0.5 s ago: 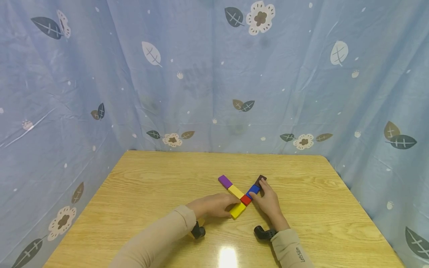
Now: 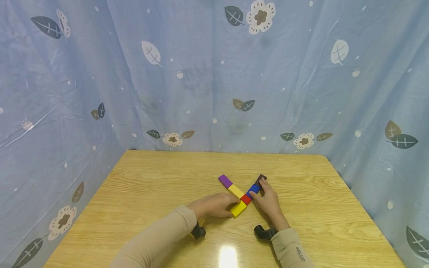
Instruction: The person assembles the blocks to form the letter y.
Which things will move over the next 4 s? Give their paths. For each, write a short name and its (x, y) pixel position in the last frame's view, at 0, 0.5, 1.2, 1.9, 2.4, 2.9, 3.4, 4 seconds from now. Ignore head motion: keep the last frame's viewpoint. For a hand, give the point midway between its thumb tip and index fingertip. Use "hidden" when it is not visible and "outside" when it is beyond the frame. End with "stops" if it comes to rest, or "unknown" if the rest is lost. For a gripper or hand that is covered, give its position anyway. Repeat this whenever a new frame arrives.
pale orange block: hidden hidden (197, 225) (197, 225) (197, 225) (196, 226) (197, 226) (215, 225)
left hand: (238, 211) (238, 211) (235, 211) (211, 215) (198, 226) (198, 227) (200, 227) (217, 226)

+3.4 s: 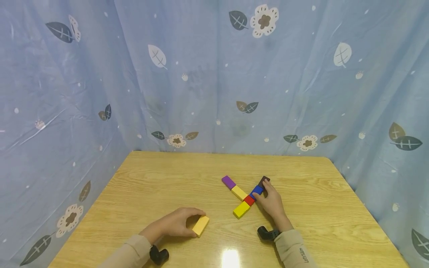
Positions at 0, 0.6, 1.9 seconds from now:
pale orange block: (200, 226) (219, 225) (227, 220)
left hand: (203, 227) (221, 226) (229, 221)

